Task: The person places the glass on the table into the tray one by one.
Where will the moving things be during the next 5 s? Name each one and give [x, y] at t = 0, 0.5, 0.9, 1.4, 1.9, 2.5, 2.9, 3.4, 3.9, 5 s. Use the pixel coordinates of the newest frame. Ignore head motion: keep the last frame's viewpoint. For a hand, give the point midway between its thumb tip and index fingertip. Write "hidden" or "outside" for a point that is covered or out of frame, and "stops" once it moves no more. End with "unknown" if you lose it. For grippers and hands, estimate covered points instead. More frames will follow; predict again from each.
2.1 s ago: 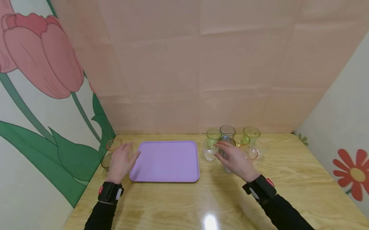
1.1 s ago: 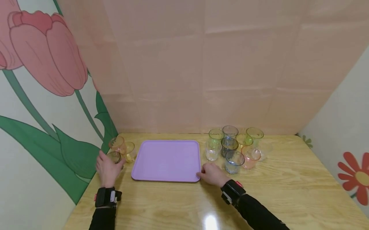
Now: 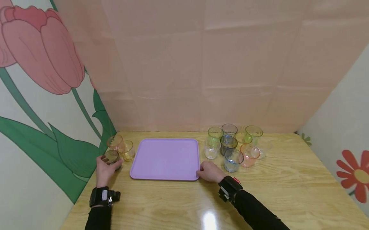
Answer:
smoky gray glass: [112, 159] [111, 158] [108, 156] [116, 151] [130, 143] [143, 137] [147, 136] stops
left hand: [121, 158] [120, 157] [118, 153] [127, 148] [142, 141] [155, 134] [159, 134] [158, 134] [157, 136] [154, 133]

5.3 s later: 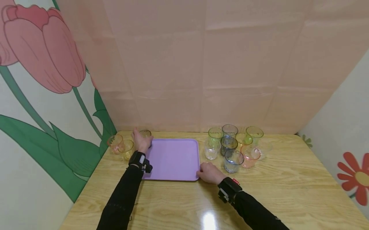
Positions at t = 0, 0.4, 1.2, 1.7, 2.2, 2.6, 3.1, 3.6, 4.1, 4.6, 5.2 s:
left hand: [154, 131] [152, 129] [144, 134] [135, 140] [131, 144] [135, 145] [134, 147] [134, 150] [133, 151] [134, 149] [143, 147]

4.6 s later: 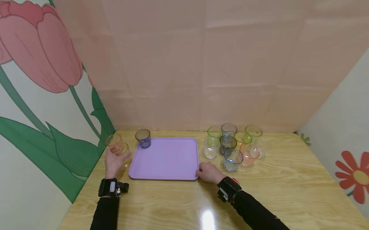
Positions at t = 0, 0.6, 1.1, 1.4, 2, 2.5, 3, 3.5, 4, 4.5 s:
pale yellow glass: [122, 153] [130, 150] [135, 151] [137, 151] stops
left hand: [133, 149] [142, 146] [147, 147] [150, 147] [152, 148] [150, 149] [150, 148] [149, 147] [139, 140] [129, 143]

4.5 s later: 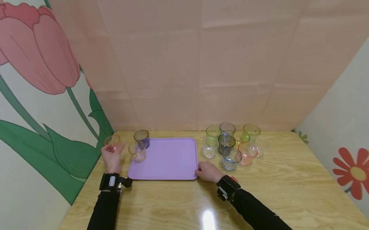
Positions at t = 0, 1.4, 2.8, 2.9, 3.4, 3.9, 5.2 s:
pink glass: [113, 143] [113, 143] [113, 143] [113, 143] [113, 145] [114, 145] [116, 150]
left hand: [127, 144] [114, 151] [117, 146] [117, 146] [121, 143] [124, 142] [127, 146]

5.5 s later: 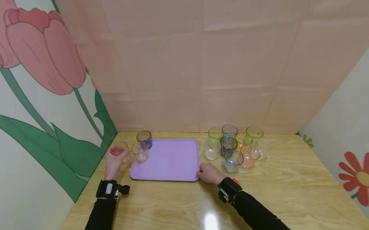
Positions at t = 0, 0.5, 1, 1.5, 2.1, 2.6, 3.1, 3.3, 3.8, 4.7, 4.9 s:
pink glass: [121, 152] [121, 155] [126, 160] [130, 162] [135, 165] stops
left hand: [132, 149] [133, 151] [138, 156] [144, 160] [146, 162] [146, 163] [140, 156] [134, 153] [138, 160] [140, 162] [141, 163]
right hand: [209, 175] [209, 175] [209, 175] [209, 174] [209, 174] [209, 174] [208, 174] [208, 174] [210, 171] [239, 149] [242, 151]

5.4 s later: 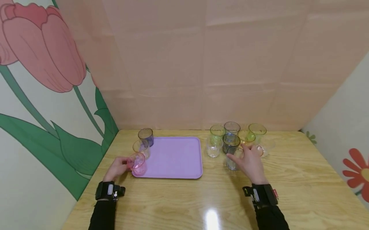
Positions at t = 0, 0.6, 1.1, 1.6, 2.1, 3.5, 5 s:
light blue glass: [234, 159] [228, 161] [226, 161] [226, 152] [212, 155] [183, 148] [164, 141]
right hand: [244, 150] [235, 157] [233, 155] [232, 148] [217, 151] [187, 143] [171, 138]

